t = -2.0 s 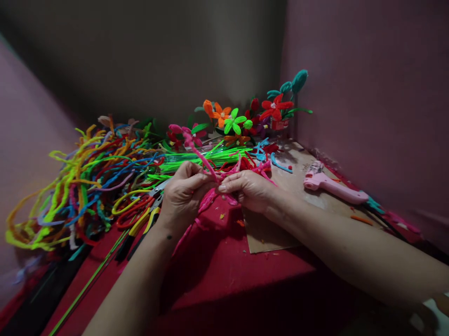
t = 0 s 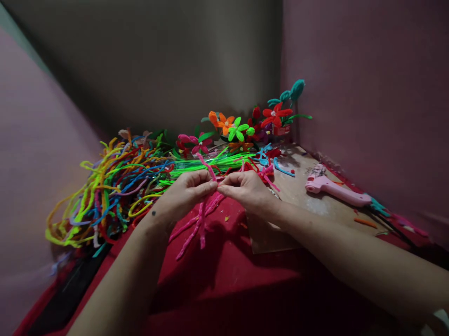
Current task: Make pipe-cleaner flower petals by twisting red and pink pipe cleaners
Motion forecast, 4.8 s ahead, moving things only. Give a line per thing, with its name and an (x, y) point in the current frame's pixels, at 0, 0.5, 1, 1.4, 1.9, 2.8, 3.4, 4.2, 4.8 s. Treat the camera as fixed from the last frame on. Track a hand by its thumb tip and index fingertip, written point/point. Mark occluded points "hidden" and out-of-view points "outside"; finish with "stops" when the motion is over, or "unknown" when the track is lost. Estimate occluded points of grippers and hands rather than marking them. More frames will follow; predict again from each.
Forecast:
pink pipe cleaners: (213, 192) (221, 186) (211, 196) (212, 202) (216, 199) (218, 197) (216, 197) stops
left hand: (220, 184)/(213, 192) (215, 192)/(219, 193) (211, 197)/(212, 206) (215, 195)/(212, 205) (219, 192)/(216, 198) (219, 190)/(219, 196) (219, 184)/(218, 194) (214, 179)/(208, 191) (217, 185)/(215, 192)
right hand: (220, 189)/(221, 194) (223, 190)/(222, 196) (217, 196)/(212, 184) (218, 199)/(219, 205) (221, 198)/(222, 207) (220, 201)/(222, 209) (218, 199)/(220, 209) (216, 199)/(222, 208) (214, 197)/(212, 206)

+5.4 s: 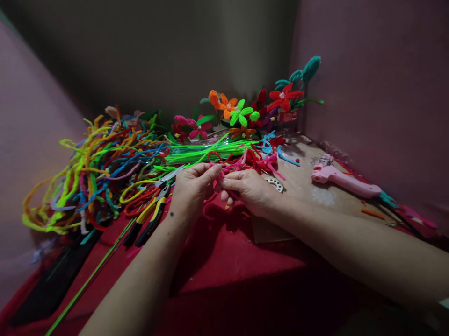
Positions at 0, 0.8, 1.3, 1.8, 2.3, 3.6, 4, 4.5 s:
pink pipe cleaners: (219, 182) (221, 186) (233, 171) (232, 170) (227, 172) (228, 172) (228, 173) (234, 180)
left hand: (224, 169)/(221, 175) (225, 172)/(221, 178) (230, 182)/(236, 172) (231, 182)/(234, 182) (223, 185)/(226, 189) (230, 178)/(223, 186) (232, 182)/(227, 186) (237, 184)/(229, 180)
right hand: (218, 183)/(222, 194) (220, 182)/(226, 188) (234, 166)/(238, 169) (232, 170)/(235, 172) (232, 177)/(235, 179) (231, 176)/(236, 176) (231, 178)/(232, 181) (228, 168)/(227, 173)

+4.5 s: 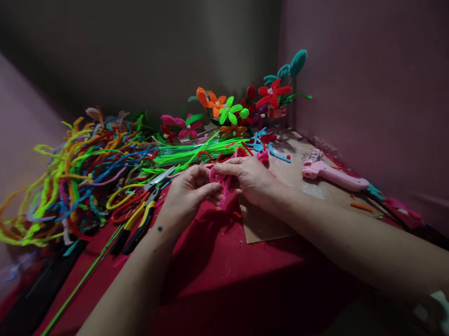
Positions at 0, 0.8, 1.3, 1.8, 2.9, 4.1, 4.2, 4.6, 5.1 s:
pink pipe cleaners: (222, 181) (219, 185) (215, 178) (219, 174) (209, 166) (211, 170) (214, 169) (215, 175) (214, 180)
left hand: (225, 185)/(217, 181) (220, 194)/(215, 189) (220, 185)/(213, 186) (216, 177)/(215, 181) (216, 175)/(213, 176) (217, 177)/(213, 179) (219, 180)/(215, 183) (213, 179)/(209, 183) (212, 184)/(204, 188)
right hand: (215, 169)/(214, 174) (214, 167)/(216, 171) (214, 165)/(220, 171) (219, 164)/(223, 166) (213, 166)/(221, 169) (212, 165)/(216, 172) (210, 169)/(215, 173) (211, 168)/(216, 178) (211, 175)/(214, 181)

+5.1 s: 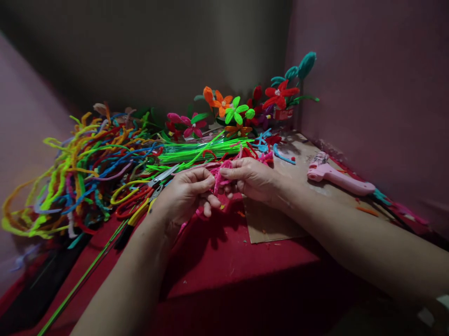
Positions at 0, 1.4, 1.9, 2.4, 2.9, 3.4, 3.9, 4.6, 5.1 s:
pink pipe cleaners: (221, 178) (222, 175) (223, 177) (224, 176) (224, 176) (223, 167) (222, 171) (220, 167) (219, 166)
left hand: (218, 182)/(211, 185) (227, 182)/(216, 195) (227, 188)/(218, 197) (225, 185)/(216, 196) (227, 184)/(219, 194) (218, 177)/(226, 173) (223, 177)/(224, 182) (217, 175)/(219, 178) (215, 174)/(217, 179)
right hand: (219, 173)/(221, 179) (222, 165)/(230, 177) (222, 165)/(231, 174) (221, 162)/(222, 167) (221, 166)/(224, 173) (221, 165)/(226, 170) (223, 159)/(230, 169) (220, 165)/(227, 174) (216, 175)/(221, 180)

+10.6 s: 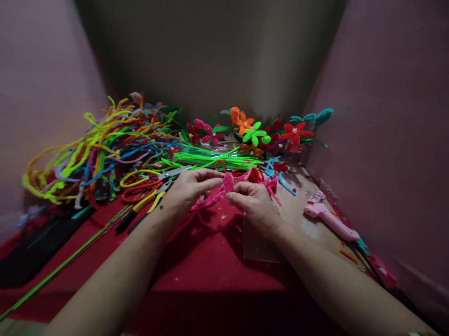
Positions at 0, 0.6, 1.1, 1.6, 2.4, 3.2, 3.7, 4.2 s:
pink pipe cleaners: (226, 186) (223, 196) (223, 196) (223, 192) (223, 198) (224, 194) (232, 187) (238, 183)
left hand: (226, 181)/(225, 181) (228, 184)/(222, 191) (228, 185)/(223, 192) (235, 196)/(226, 202) (229, 185)/(225, 193) (226, 182)/(224, 185) (232, 187)/(227, 194) (234, 192)/(231, 196)
right hand: (228, 195)/(236, 202) (223, 207)/(228, 210) (223, 205)/(227, 211) (223, 207)/(220, 211) (223, 203)/(234, 207) (225, 202)/(236, 207) (228, 194)/(236, 200) (233, 189)/(239, 195)

